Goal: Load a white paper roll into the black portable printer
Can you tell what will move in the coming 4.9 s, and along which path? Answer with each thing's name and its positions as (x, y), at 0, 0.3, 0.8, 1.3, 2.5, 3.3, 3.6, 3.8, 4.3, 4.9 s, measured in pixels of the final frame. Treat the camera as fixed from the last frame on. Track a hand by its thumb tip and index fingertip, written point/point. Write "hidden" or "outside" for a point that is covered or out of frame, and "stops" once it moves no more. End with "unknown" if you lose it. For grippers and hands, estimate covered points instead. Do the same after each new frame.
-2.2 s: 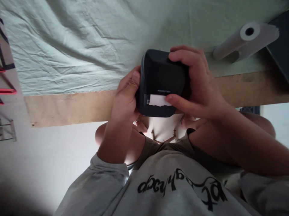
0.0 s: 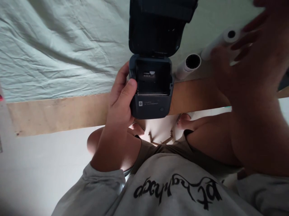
thick white paper roll with narrow core: (220, 44) (219, 44) (216, 46) (221, 46) (157, 80) (154, 91) hidden hidden hidden hidden
left hand: (133, 75)/(139, 65) (133, 75)/(139, 64) (134, 78)/(138, 64) (134, 78)/(138, 64) (141, 87)/(139, 66) (151, 102)/(136, 64) (152, 104)/(138, 69) (149, 94)/(143, 76) (149, 96)/(145, 79) (147, 92)/(145, 76)

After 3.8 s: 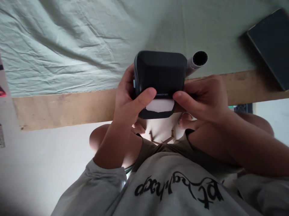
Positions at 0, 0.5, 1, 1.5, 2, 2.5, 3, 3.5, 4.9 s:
thin white paper roll with wide core: (196, 62) (196, 62) (196, 62) (196, 62) (196, 62) (196, 62) (196, 62) (196, 62) (194, 70)
thick white paper roll with narrow core: hidden hidden hidden hidden hidden (159, 79) (161, 87) (275, 14) (230, 39)
left hand: (156, 89)/(150, 71) (156, 91)/(152, 75) (154, 87)/(152, 72) (123, 72)/(138, 71) (130, 66)/(142, 77) (137, 74)/(145, 65) (141, 80)/(152, 70) (142, 77)/(151, 69) (143, 78)/(152, 70)
right hand: (174, 96)/(187, 105) (167, 98)/(189, 101) (164, 95)/(188, 99) (173, 92)/(182, 99) (167, 99)/(180, 98) (220, 44)/(224, 73) (164, 86)/(165, 74) (269, 21)/(256, 1) (189, 82)/(187, 59)

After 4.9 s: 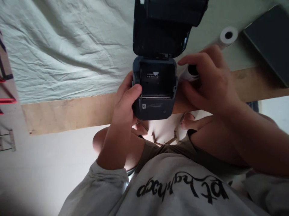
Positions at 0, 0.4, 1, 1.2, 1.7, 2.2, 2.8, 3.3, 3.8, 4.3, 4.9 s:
thin white paper roll with wide core: (189, 72) (182, 81) (154, 81) (155, 89) (158, 92) hidden hidden hidden hidden (156, 90) (160, 92)
left hand: (139, 82)/(148, 73) (140, 79)/(150, 77) (141, 82)/(147, 76) (143, 89)/(141, 65) (152, 104)/(136, 62) (153, 95)/(144, 70) (134, 80)/(147, 66) (125, 75)/(145, 74) unknown
right hand: (186, 83)/(183, 61) (174, 98)/(169, 69) (167, 90)/(161, 83) (164, 104)/(158, 99) unknown

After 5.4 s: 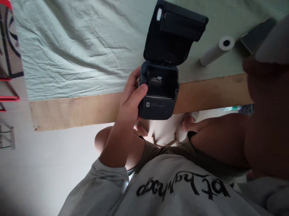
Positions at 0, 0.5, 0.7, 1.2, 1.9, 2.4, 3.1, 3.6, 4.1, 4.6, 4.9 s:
thin white paper roll with wide core: (199, 68) (247, 37) (242, 40) stops
thick white paper roll with narrow core: (217, 51) (217, 51) (217, 51) (199, 74) (190, 76) (162, 85) (161, 94) hidden hidden hidden hidden
left hand: (147, 83)/(149, 69) (146, 83)/(149, 69) (146, 83)/(149, 69) (148, 81)/(150, 69) (151, 84)/(151, 69) (147, 89)/(148, 71) (159, 102)/(149, 71) (152, 88)/(151, 75) (152, 86)/(154, 77) (136, 80)/(148, 70) (136, 81)/(146, 83)

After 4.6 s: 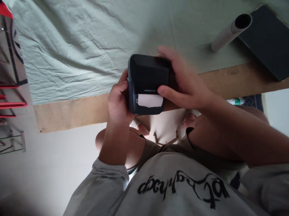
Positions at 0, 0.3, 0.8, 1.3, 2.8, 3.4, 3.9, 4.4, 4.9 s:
thin white paper roll with wide core: (232, 32) (232, 32) (232, 32) (232, 32) (234, 29) (208, 49) (153, 84) (144, 89) (150, 89)
thick white paper roll with narrow core: hidden hidden hidden (150, 81) (187, 52) stops
left hand: (126, 78)/(137, 68) (126, 79)/(136, 81) (122, 78)/(135, 77) (132, 79)/(142, 73) (133, 82)/(140, 76) (132, 81)/(141, 75) (139, 84)/(142, 74) (136, 91)/(140, 78) (149, 105)/(131, 65)
right hand: (161, 92)/(157, 50) (163, 93)/(158, 51) (159, 97)/(160, 47) (161, 65)/(161, 63) (223, 45)/(241, 3) (202, 64)/(205, 36) (162, 91)/(156, 68) (151, 106)/(150, 97) (187, 66)/(197, 18)

